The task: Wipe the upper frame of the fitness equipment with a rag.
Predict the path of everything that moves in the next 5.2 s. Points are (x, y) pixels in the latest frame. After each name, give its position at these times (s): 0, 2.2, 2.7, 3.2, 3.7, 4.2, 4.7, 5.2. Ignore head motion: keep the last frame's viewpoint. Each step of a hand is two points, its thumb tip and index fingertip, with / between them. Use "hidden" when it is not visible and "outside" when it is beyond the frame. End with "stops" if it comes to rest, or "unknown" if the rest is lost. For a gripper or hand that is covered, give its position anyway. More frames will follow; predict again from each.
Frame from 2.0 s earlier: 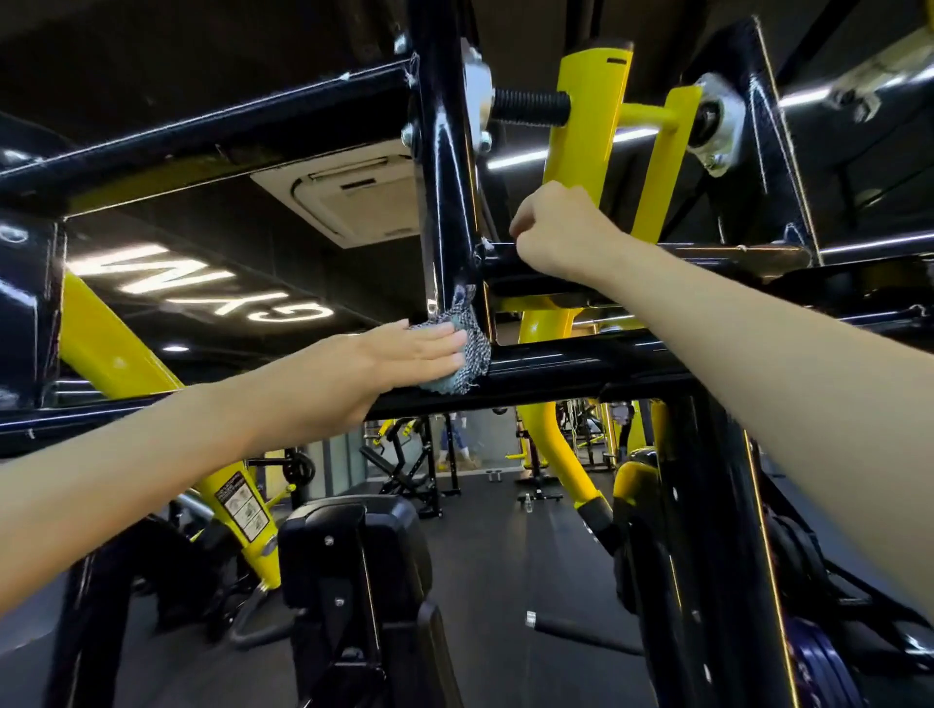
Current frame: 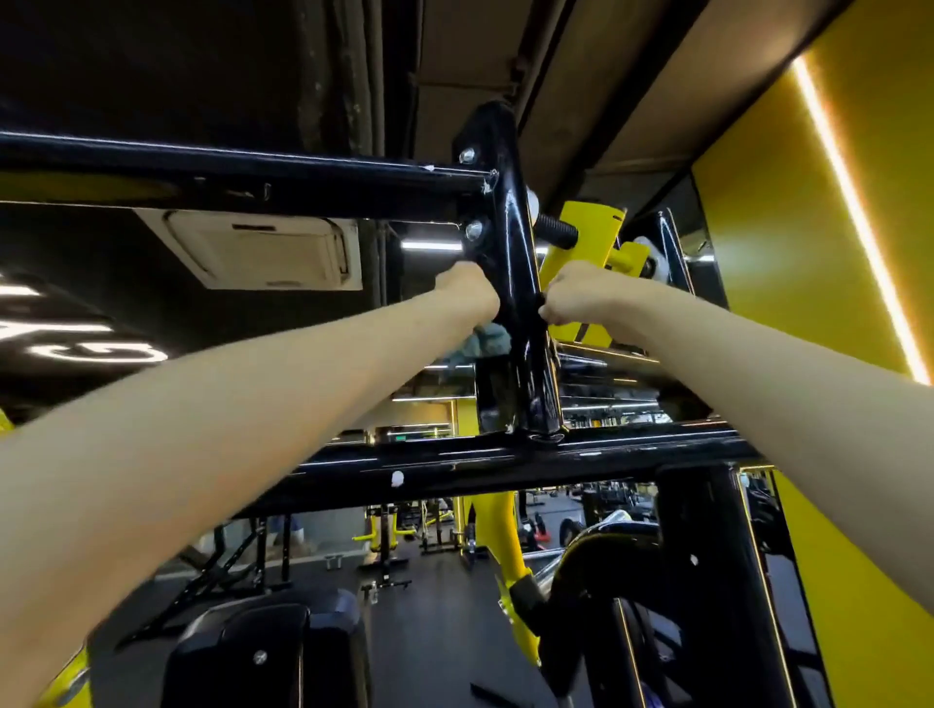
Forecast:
teal cleaning rag: (483, 340) (496, 331) (501, 236) (505, 249) (508, 263) (512, 278) (514, 269) (463, 393)
left hand: (465, 298)/(473, 305) (501, 282)/(497, 267) (529, 299)/(526, 301) (542, 280)/(529, 281) (549, 281)/(534, 293) (490, 313)/(550, 285) (496, 295)/(553, 245) (431, 357)/(505, 340)
right hand: (546, 312)/(547, 319) (535, 253)/(529, 283) (563, 345)/(554, 340) (580, 346)/(568, 323) (586, 343)/(572, 321) (581, 353)/(562, 324) (581, 348)/(558, 329) (579, 345)/(553, 309)

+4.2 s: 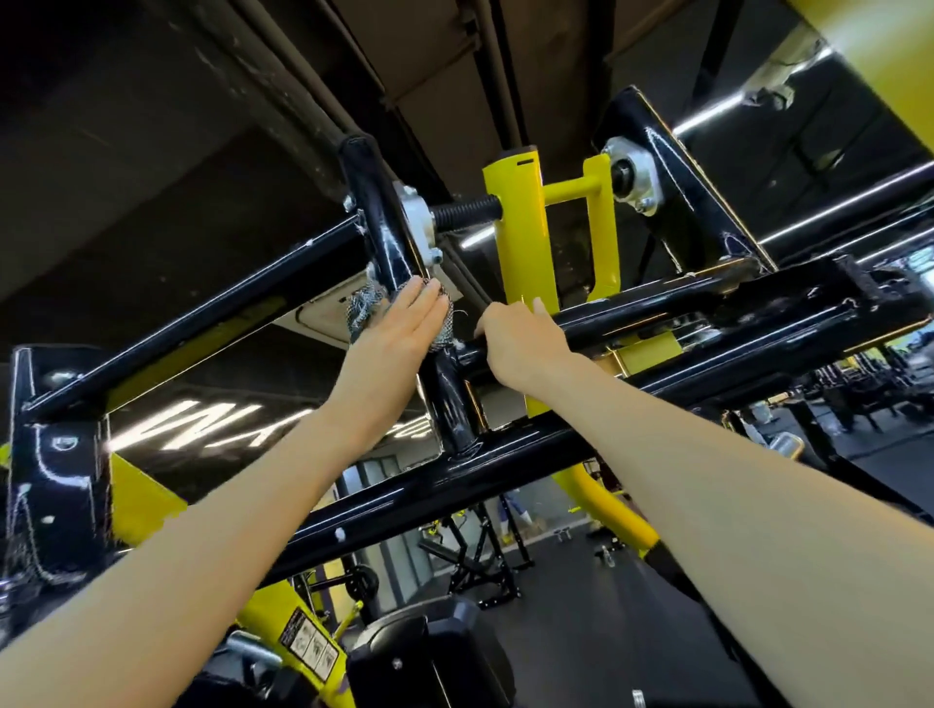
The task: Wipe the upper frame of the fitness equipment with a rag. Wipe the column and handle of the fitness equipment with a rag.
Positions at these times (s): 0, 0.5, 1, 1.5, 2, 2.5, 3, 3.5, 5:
teal cleaning rag: (391, 311) (393, 300) (361, 446) (209, 608) outside outside outside outside outside
left hand: (386, 352)/(436, 295) (390, 331)/(416, 258) (317, 429)/(383, 381) (182, 587)/(216, 563) outside/(124, 687) outside outside outside outside
right hand: (502, 342)/(484, 317) (503, 336)/(484, 323) (452, 356)/(435, 322) (162, 568)/(232, 553) (173, 664)/(155, 629) outside outside outside outside

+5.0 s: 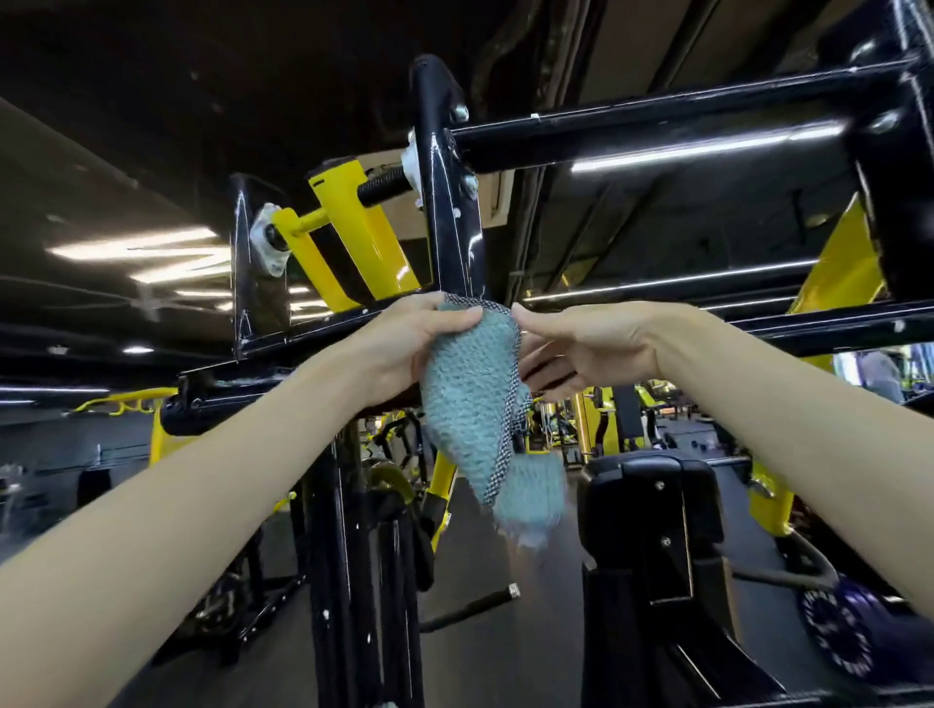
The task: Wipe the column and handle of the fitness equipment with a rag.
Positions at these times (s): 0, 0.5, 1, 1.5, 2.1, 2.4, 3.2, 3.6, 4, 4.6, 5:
teal cleaning rag: (485, 412) (490, 431) (508, 446) (508, 456) (500, 469) (501, 465) (514, 460) (496, 429) (512, 391) (482, 366) (475, 367)
left hand: (488, 316)/(484, 320) (469, 307)/(465, 311) (483, 328)/(469, 317) (484, 334)/(487, 330) (470, 355)/(472, 350) (466, 358)/(464, 355) (483, 357)/(509, 366) (446, 323)/(469, 337) (489, 344)/(482, 359) (450, 331)/(458, 312) (436, 332)/(450, 317)
right hand: (506, 322)/(501, 374) (493, 353)/(483, 364) (491, 325)/(486, 348) (503, 352)/(493, 327) (512, 338)/(502, 357) (507, 320)/(502, 351) (532, 335)/(525, 354) (503, 374)/(498, 335) (501, 335)/(495, 301) (512, 302)/(504, 282) (500, 315)/(489, 299)

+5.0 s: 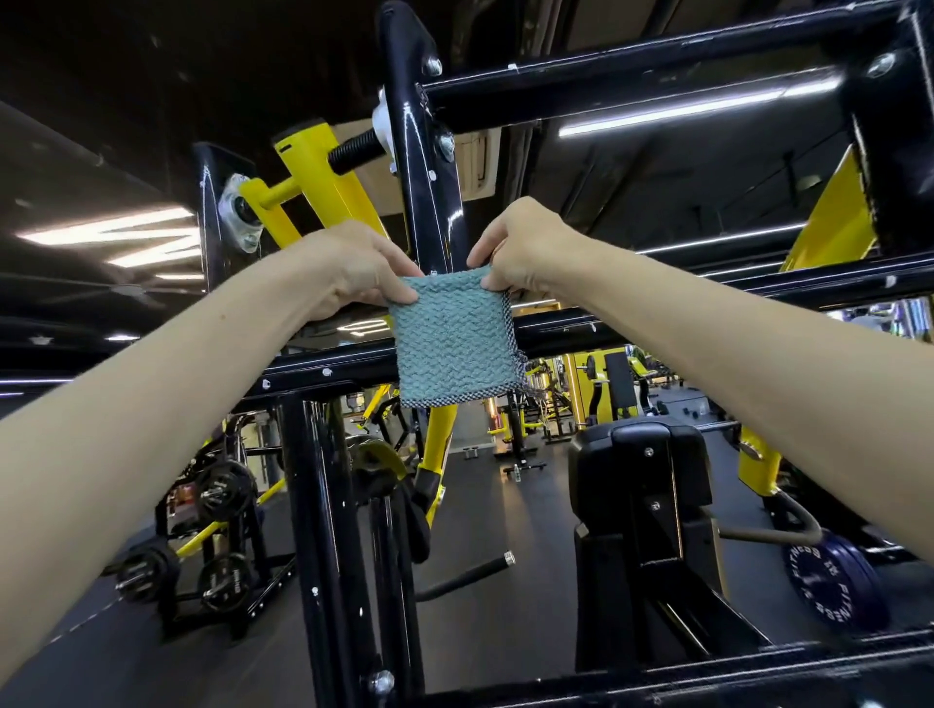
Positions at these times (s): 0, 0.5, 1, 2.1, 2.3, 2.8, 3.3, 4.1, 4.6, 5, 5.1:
teal cleaning rag: (455, 337) (456, 308) (437, 294) (366, 274) (368, 269) (336, 196) (423, 218) (433, 161) (454, 186) (469, 255) (469, 254)
left hand: (412, 302)/(427, 285) (415, 274)/(422, 278) (425, 313)/(405, 255) (336, 270)/(330, 266) (321, 237)/(363, 247) (347, 187)/(319, 181) (435, 249)/(441, 237) (396, 163)/(440, 159) (435, 172)/(464, 181) (461, 243)/(464, 253) (442, 241)/(459, 259)
right hand: (479, 282)/(468, 266) (459, 270)/(464, 265) (449, 292)/(439, 272) (434, 270)/(400, 256) (417, 244)/(397, 262) (433, 256)/(416, 247) (488, 224)/(472, 223) (477, 221)/(469, 245) (494, 213)/(457, 239) (508, 211)/(467, 241) (509, 212)/(466, 243)

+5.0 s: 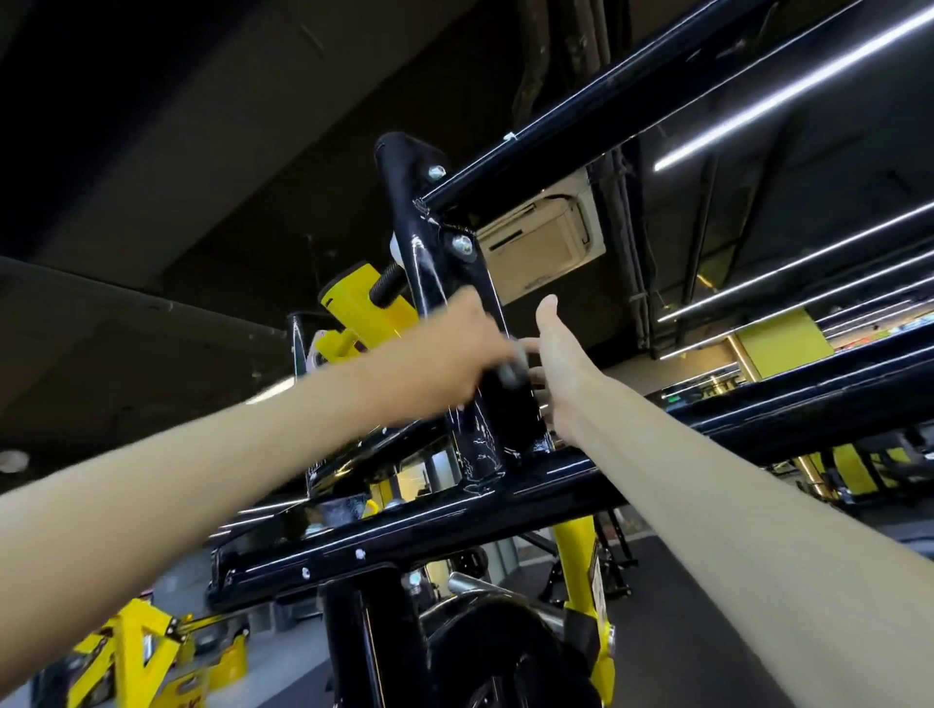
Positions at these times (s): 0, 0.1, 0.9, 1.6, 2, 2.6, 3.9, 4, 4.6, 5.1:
teal cleaning rag: (508, 365) (508, 364) (505, 384) (486, 310) (495, 278) (525, 349) (454, 384) (484, 444) (459, 377) (433, 321)
left hand: (489, 356)/(505, 362) (466, 359)/(499, 372) (467, 370)/(501, 370) (457, 312)/(482, 310) (471, 268)/(494, 263) (505, 328)/(527, 332) (422, 392)/(454, 377) (450, 443)/(483, 441) (425, 385)/(464, 374) (407, 331)/(433, 304)
right hand: (545, 296)/(515, 342) (547, 296)/(515, 345) (558, 293)/(514, 347) (560, 300)/(516, 343) (560, 299)/(511, 351) (600, 302)/(597, 339) (479, 328)/(492, 355) (477, 330)/(484, 367) (479, 334)/(492, 373) (494, 324)/(493, 366)

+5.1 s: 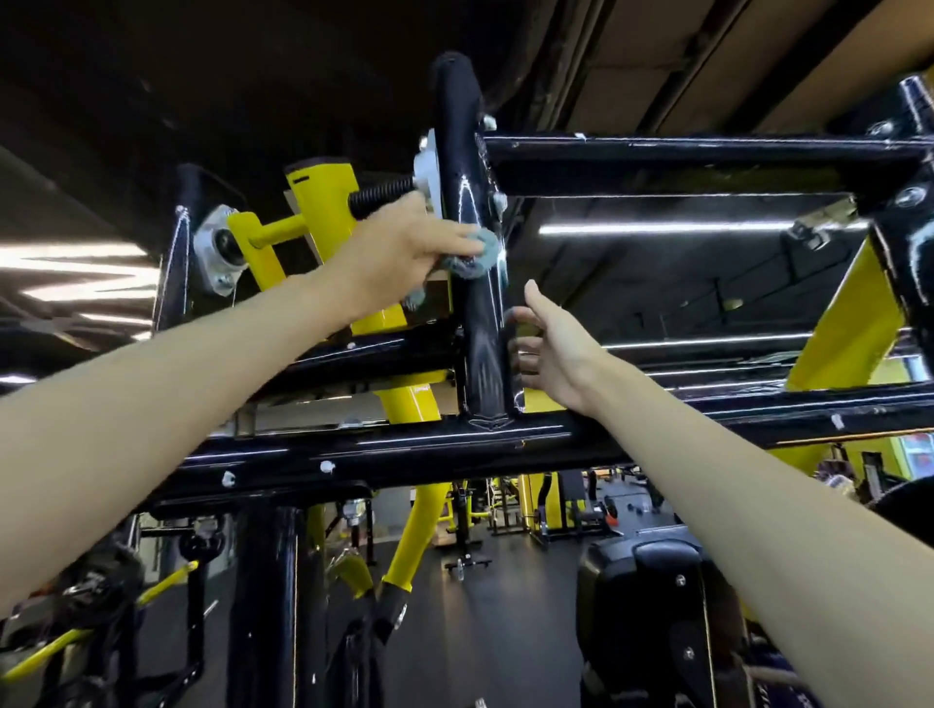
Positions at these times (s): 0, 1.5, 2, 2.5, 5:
teal cleaning rag: (467, 255) (480, 72) (481, 91) (482, 110) (506, 213)
left hand: (433, 253)/(475, 240) (453, 51)/(473, 45) (505, 101)/(507, 127) (445, 129)/(473, 105) (465, 217)/(485, 212)
right hand: (521, 285)/(495, 322) (421, 218)/(479, 239) unknown

